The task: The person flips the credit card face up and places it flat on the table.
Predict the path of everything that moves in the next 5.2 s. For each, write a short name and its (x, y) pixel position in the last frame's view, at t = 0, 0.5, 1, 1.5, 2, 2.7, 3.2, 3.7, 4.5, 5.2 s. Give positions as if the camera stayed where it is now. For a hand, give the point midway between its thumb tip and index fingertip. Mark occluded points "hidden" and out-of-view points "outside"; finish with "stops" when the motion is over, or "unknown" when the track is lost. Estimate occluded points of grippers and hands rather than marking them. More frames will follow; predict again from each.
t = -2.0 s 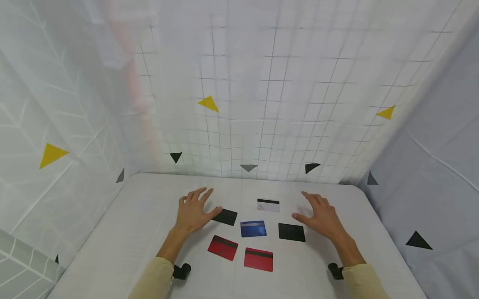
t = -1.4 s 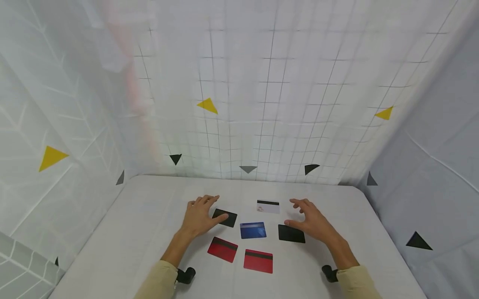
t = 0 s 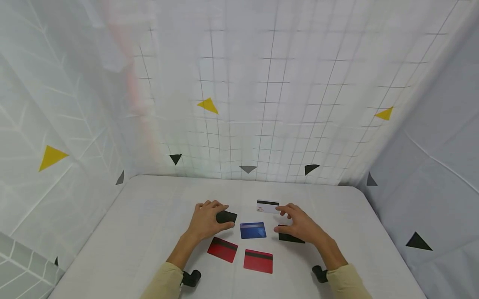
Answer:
left hand: (236, 216) (239, 219) (242, 221) (246, 226) (247, 231) stops
right hand: (280, 220) (276, 222) (273, 225) (269, 229) stops

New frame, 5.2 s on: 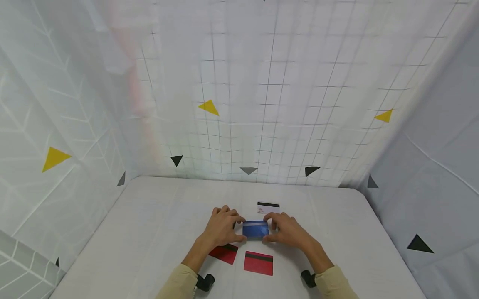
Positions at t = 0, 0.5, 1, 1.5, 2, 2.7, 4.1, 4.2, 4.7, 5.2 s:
right hand: (269, 231) (268, 228) (266, 226) (265, 223) (263, 224) stops

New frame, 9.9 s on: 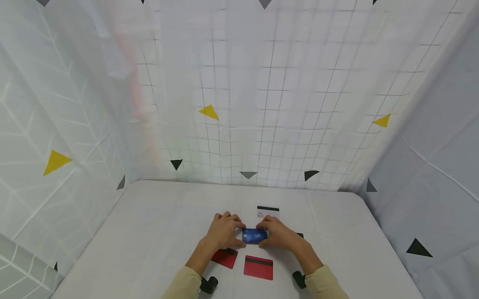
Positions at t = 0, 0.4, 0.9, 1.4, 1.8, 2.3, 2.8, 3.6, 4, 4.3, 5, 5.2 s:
left hand: (251, 237) (251, 237) (251, 237) (256, 240) (256, 254) (255, 264) (255, 267) (254, 267) (254, 267) (255, 266) (257, 264) (256, 262)
right hand: (262, 238) (262, 239) (263, 238) (266, 241) (268, 255) (276, 268) stops

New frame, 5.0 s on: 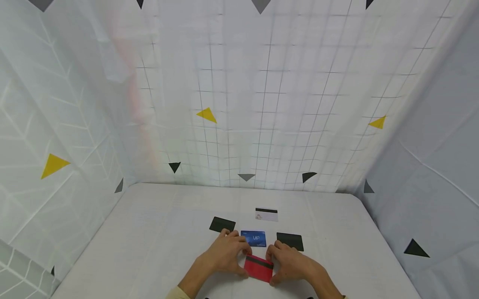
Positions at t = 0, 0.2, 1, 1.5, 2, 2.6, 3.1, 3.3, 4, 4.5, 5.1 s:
red and white credit card: (258, 268) (258, 266) (258, 253) (258, 250) (257, 249) (256, 249) (256, 251) (256, 250) (259, 248) stops
left hand: (255, 266) (255, 264) (252, 254) (252, 253) (256, 256) (258, 258) (260, 257) (259, 257) (260, 254) (259, 250) (258, 249)
right hand: (274, 273) (272, 271) (271, 256) (270, 250) (265, 247) (262, 247) (260, 246) (260, 246) (259, 245) (259, 247) (258, 250)

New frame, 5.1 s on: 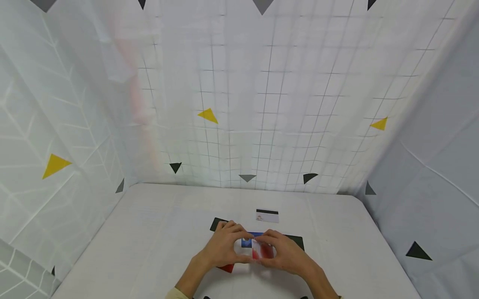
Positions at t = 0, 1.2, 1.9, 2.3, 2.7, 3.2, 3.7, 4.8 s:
red and white credit card: (262, 250) (260, 257) (260, 260) stops
left hand: (259, 250) (255, 256) (254, 265) (253, 265) (253, 266) (253, 265) (253, 266) (243, 254)
right hand: (259, 251) (262, 259) (264, 266) (263, 267) (263, 267) (264, 267) (264, 267) (252, 259)

